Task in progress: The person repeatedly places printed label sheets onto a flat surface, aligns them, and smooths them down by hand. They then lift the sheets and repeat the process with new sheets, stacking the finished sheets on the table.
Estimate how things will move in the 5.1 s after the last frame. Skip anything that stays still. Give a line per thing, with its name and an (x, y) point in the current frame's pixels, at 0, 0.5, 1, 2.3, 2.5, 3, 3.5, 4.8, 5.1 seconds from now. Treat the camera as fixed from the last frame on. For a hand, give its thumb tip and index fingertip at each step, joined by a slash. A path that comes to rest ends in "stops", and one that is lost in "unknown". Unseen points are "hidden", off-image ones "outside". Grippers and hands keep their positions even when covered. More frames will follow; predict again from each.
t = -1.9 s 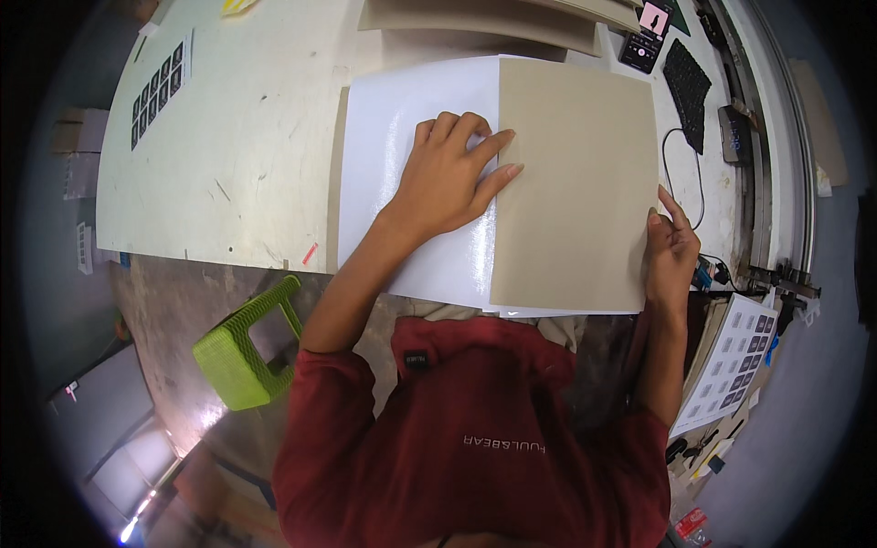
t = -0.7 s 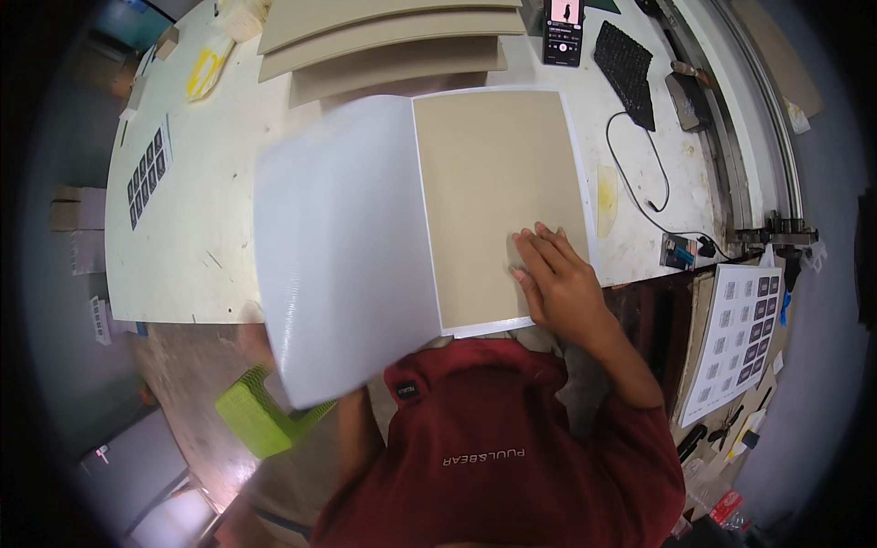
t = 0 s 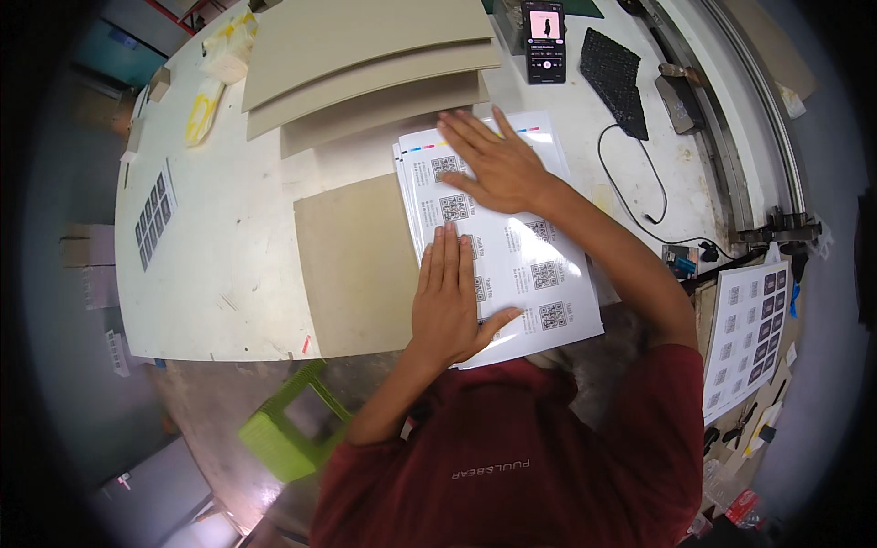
glossy printed QR label sheet: (747, 336) (747, 336) (747, 336) (738, 329) (728, 332) (840, 366) (852, 187) (758, 54) (426, 283)
left hand: (516, 310)/(465, 238) (503, 308)/(458, 240) (496, 298)/(452, 238) (421, 188)/(390, 159) (405, 185)/(360, 155) (624, 213)/(648, 149) (747, 161)/(745, 133) outside (276, 262)/(252, 206)
right hand: (446, 180)/(449, 123) (499, 228)/(499, 164) (577, 344)/(595, 280) (761, 349)/(764, 372) (749, 370)/(741, 393) (805, 438)/(808, 436) (845, 235)/(844, 235) unknown

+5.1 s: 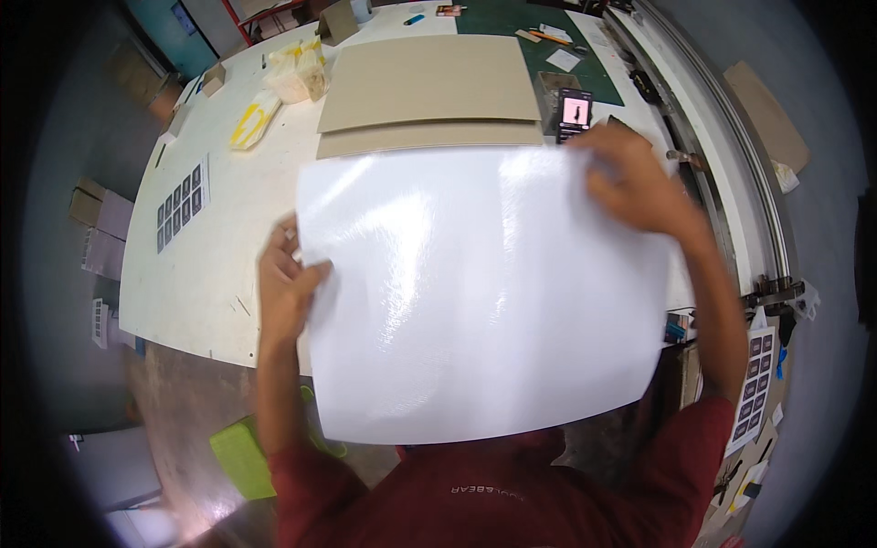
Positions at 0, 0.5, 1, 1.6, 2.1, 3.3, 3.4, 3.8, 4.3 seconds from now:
glossy printed QR label sheet: (480, 295) (450, 285) (406, 314) (406, 314) (406, 314) (406, 314) (406, 314) (406, 291) (448, 300)
tan cardboard board: (428, 79) (428, 79) (425, 80) (638, 221) (528, 282) (527, 285) (520, 285) stops
left hand: (325, 267)/(311, 213) (339, 267)/(332, 237) (319, 253)/(295, 212) (426, 242)/(434, 222) (445, 237)/(448, 214) (471, 290)/(450, 221) (471, 290)/(450, 222) (438, 398)/(423, 327) (470, 346)/(403, 280)
right hand: (594, 175)/(576, 147) (511, 202)/(504, 182) (460, 112)/(462, 83) (704, 271)/(710, 247) (597, 285)/(599, 264) (596, 293)/(605, 276) (596, 301)/(606, 281) (526, 346)/(532, 312) (546, 344)/(542, 311)

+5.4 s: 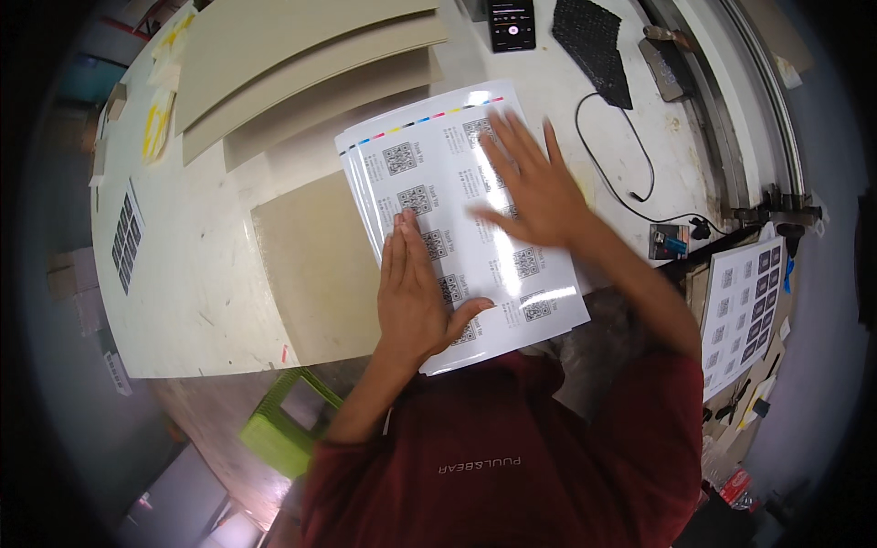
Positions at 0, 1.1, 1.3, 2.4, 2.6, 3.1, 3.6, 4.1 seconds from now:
glossy printed QR label sheet: (463, 226) (498, 243) (498, 243) (498, 243) (498, 243) (498, 243) (498, 243) hidden
glossy printed QR label sheet: (743, 312) (737, 319) (763, 318) (860, 240) (836, 151) (746, 86) (755, 69) (423, 248)
left hand: (487, 302)/(406, 226) (308, 242)/(273, 199) (355, 213)/(326, 151) (729, 155)/(741, 131) (741, 119)/(735, 98) (707, 58)/(685, 42) outside (150, 304)/(85, 214)
right hand: (478, 216)/(483, 144) (768, 381)/(764, 386) (777, 395)/(769, 397) (845, 291)/(850, 300) (832, 203)/(835, 206) (829, 229)/(825, 233) (787, 202)/(804, 187) (738, 49)/outside

